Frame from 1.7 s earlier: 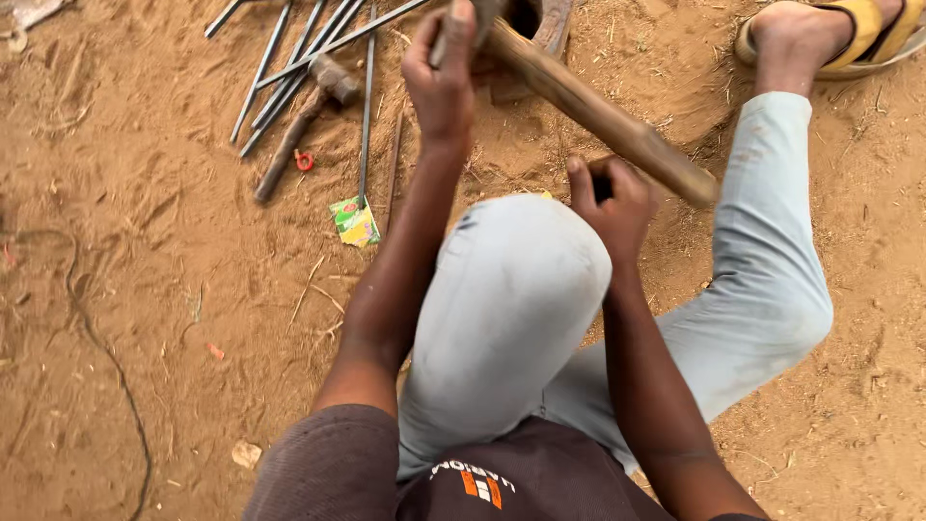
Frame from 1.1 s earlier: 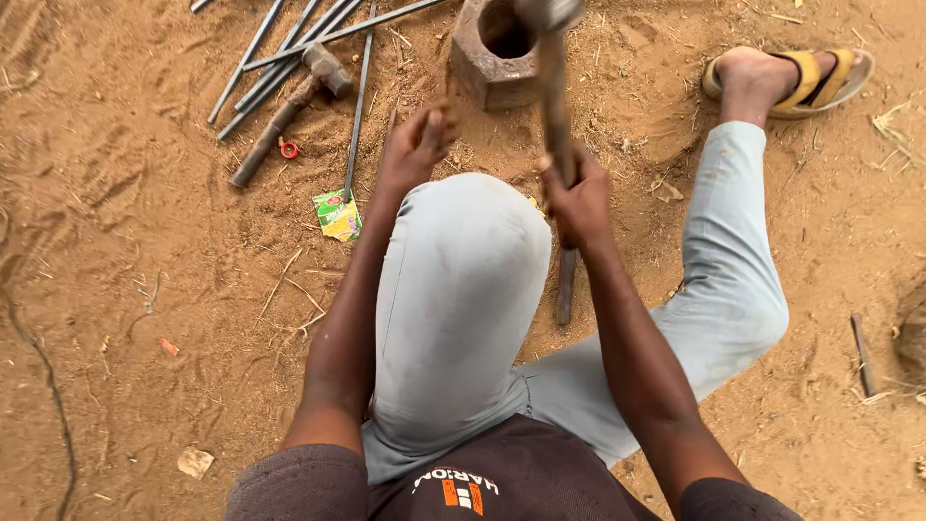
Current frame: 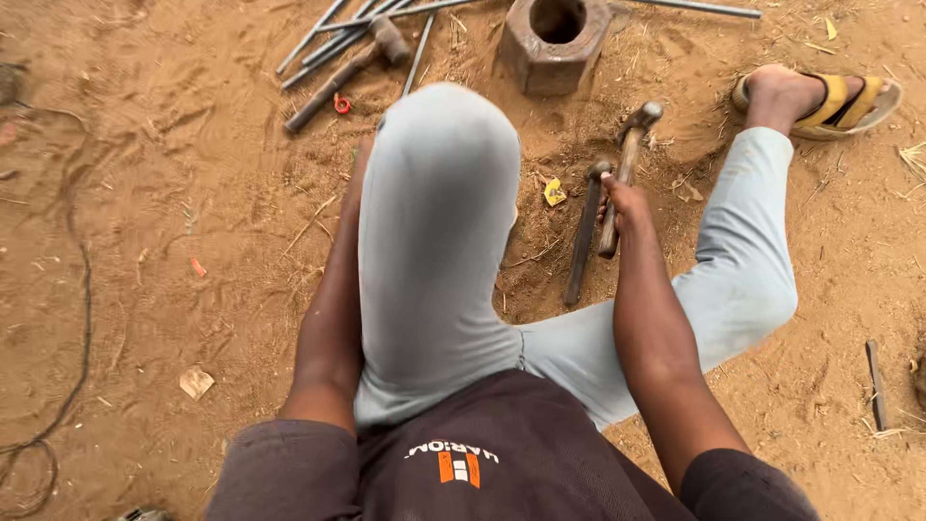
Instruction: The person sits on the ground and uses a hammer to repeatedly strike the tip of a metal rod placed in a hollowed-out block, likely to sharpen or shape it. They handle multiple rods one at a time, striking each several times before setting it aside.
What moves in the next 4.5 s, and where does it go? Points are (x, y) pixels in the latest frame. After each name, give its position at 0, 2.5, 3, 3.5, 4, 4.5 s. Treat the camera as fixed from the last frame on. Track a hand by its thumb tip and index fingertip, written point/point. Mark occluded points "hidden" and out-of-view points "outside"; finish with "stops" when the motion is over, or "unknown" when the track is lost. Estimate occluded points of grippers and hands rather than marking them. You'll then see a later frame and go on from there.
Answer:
hammer with light wooden handle: (627, 166) (616, 211) (622, 208) (618, 213) (607, 205) (612, 181)
long gray metal rod: (456, 3) (456, 3) (445, 10) (433, 17) (421, 24) outside
long gray metal rod: hidden hidden hidden hidden (443, 25) outside
left hand: (395, 125)/(409, 129) outside unknown
right hand: (601, 176)/(601, 188) (605, 215)/(604, 231) (608, 219)/(605, 231) (608, 221)/(603, 235) (595, 210)/(595, 220) (600, 192)/(596, 208)

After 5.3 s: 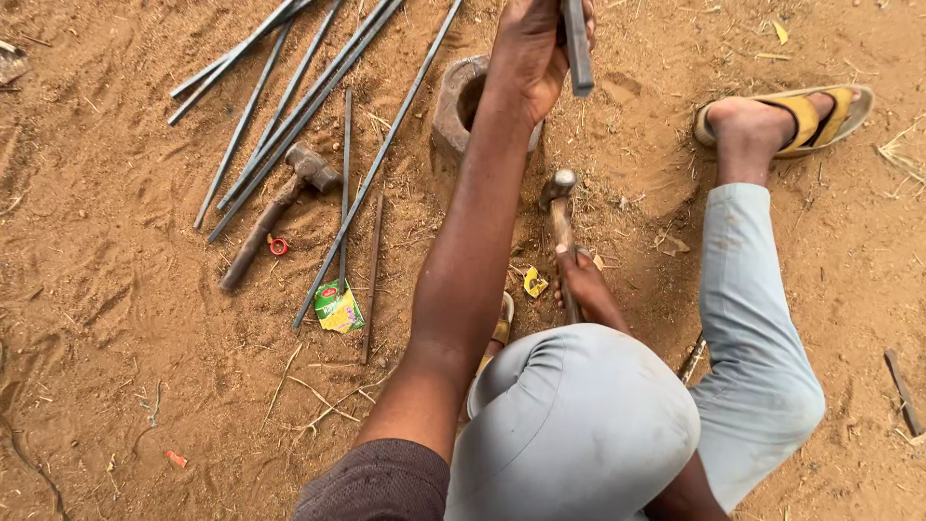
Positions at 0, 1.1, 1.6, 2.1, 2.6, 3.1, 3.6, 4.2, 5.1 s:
hammer with light wooden handle: (564, 243) (642, 241) (603, 181) (558, 110) (577, 100) (566, 101) (571, 96) (579, 145) (578, 234)
long gray metal rod: (573, 22) (488, 134) (487, 151) (487, 161) (473, 204) (471, 222) (459, 258) (465, 231) (563, 72)
left hand: outside (475, 201)/(486, 213) (472, 216)/(479, 233) (476, 227)/(479, 246) (442, 308)/(446, 332) (420, 364)/(427, 388) (406, 439)/(407, 457) (414, 393)/(418, 417) (549, 34)/(567, 52)
right hand: (563, 249)/(555, 265) (618, 247)/(642, 247) (592, 222)/(590, 224) (544, 137)/(554, 139) (558, 114)/(572, 109) (551, 104)/(562, 113) (553, 86)/(565, 79) (570, 172)/(577, 174) (570, 248)/(575, 256)

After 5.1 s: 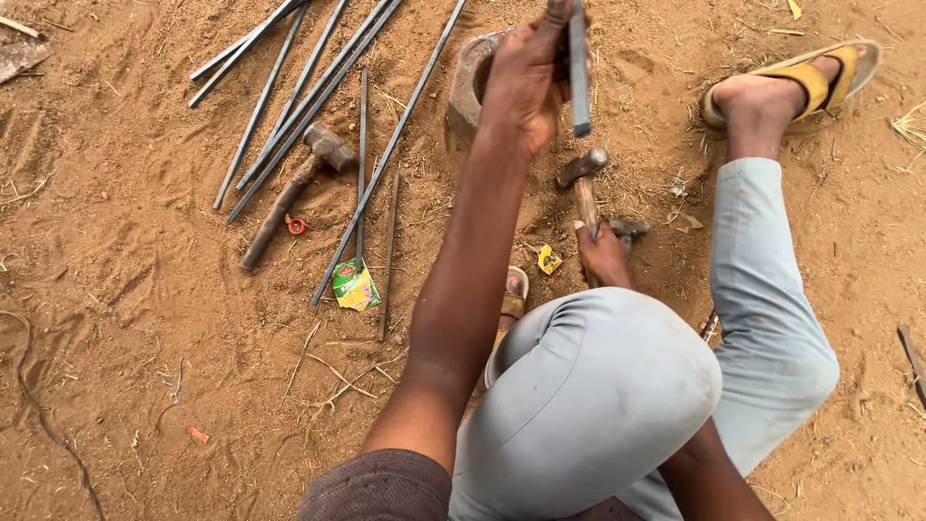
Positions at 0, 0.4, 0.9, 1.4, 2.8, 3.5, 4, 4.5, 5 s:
hammer with light wooden handle: (587, 214) (587, 217) (596, 162) (547, 95) (573, 189) (581, 89) (588, 143) (594, 217) (592, 220)
long gray metal rod: (577, 43) (563, 63) (483, 161) (476, 190) (470, 243) (472, 241) (474, 178) (554, 73) (602, 20)
left hand: (566, 1)/(583, 21) (546, 37)/(566, 61) (462, 257)/(472, 272) (444, 335)/(447, 348) (415, 436)/(418, 464) (420, 403)/(423, 432) (432, 300)/(433, 330) (537, 93)/(566, 97) outside
right hand: (580, 228)/(585, 237) (578, 232)/(581, 241) (588, 200)/(589, 215) (535, 98)/(543, 101) (558, 210)/(563, 218) (553, 84)/(572, 60) (567, 157)/(587, 156) (584, 238)/(607, 229) (582, 242)/(609, 227)

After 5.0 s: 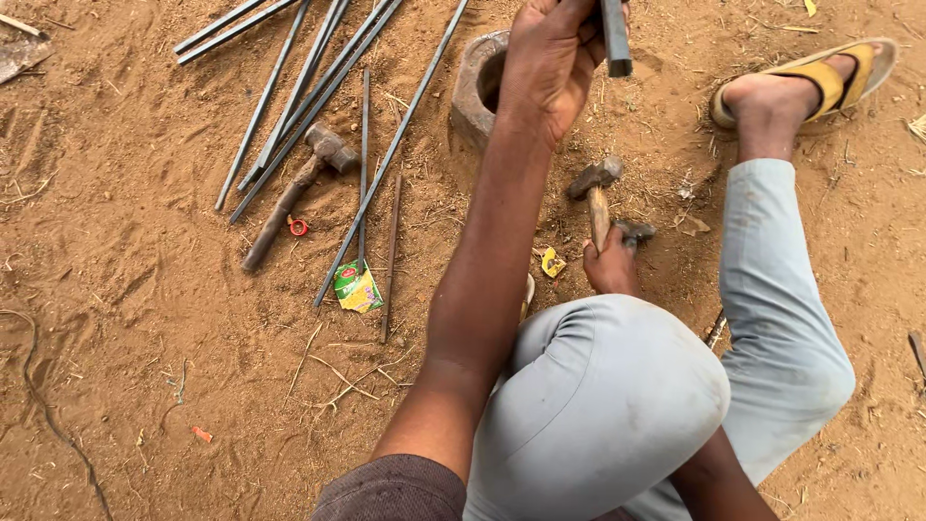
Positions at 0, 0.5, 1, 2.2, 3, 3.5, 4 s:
hammer with light wooden handle: (599, 220) (600, 224) (599, 225) (598, 204) (558, 122) (578, 164) (576, 178)
long gray metal rod: (612, 17) (623, 26) (634, 25) (494, 158) (493, 171) (517, 103) (607, 20)
left hand: outside outside outside (476, 232)/(483, 251) (474, 238)/(482, 260) (506, 153)/(529, 159) outside/(589, 1)
right hand: (589, 243)/(617, 227) (592, 248)/(621, 229) (591, 247)/(614, 235) (587, 230)/(597, 226) (544, 126)/(570, 93) (565, 175)/(584, 161) (562, 179)/(583, 163)

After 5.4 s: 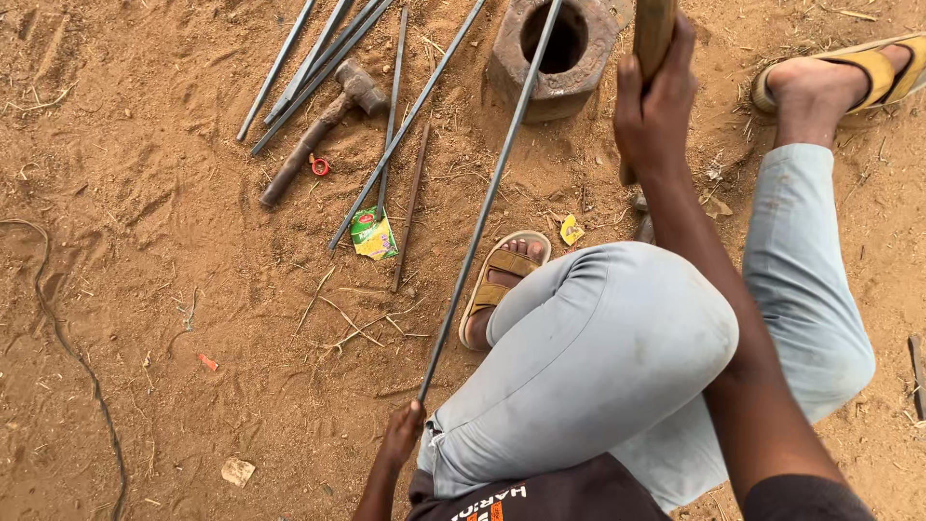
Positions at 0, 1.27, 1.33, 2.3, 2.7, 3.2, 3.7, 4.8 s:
hammer with light wooden handle: (650, 43) (602, 49) (596, 40) (634, 45) (611, 38) (635, 57) (630, 196) (623, 195)
long gray metal rod: (489, 200) (474, 223) (469, 228) (468, 230) (465, 222) (457, 240) (471, 177) (479, 147)
left hand: (419, 393)/(418, 420) (398, 436)/(399, 451) (397, 439)/(396, 454) (388, 430)/(391, 438) (384, 427)/(381, 428) (378, 420)/(378, 422) (393, 365)/(392, 374) (400, 338)/(394, 349)
right hand: (625, 56)/(652, 29) (582, 11)/outside (575, 17)/(583, 23) (615, 1)/(614, 19) outside/(593, 13) (631, 55)/(632, 61) (618, 203)/(627, 200) (611, 208)/(611, 213)

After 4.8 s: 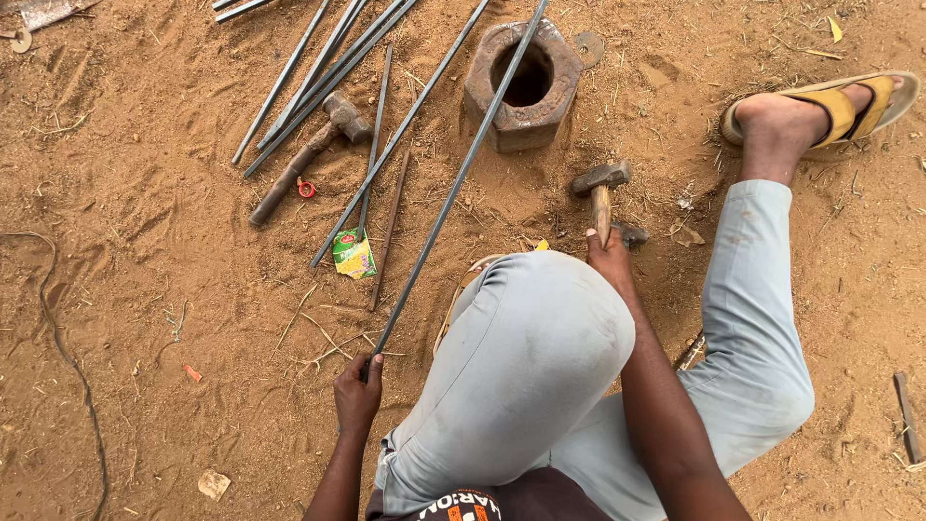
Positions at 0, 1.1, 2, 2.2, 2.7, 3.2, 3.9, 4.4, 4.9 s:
long gray metal rod: (463, 174) (461, 174) (462, 173) (463, 173) (465, 171) (504, 112) (582, 44) (576, 49) (574, 46)
left hand: (380, 357)/(375, 368) (380, 359)/(377, 367) (381, 360)/(378, 369) (380, 359)/(379, 368) (387, 367)/(384, 363) (478, 220)/(484, 225) (571, 50)/(603, 49) (564, 52)/(597, 48) (563, 53)/(596, 49)

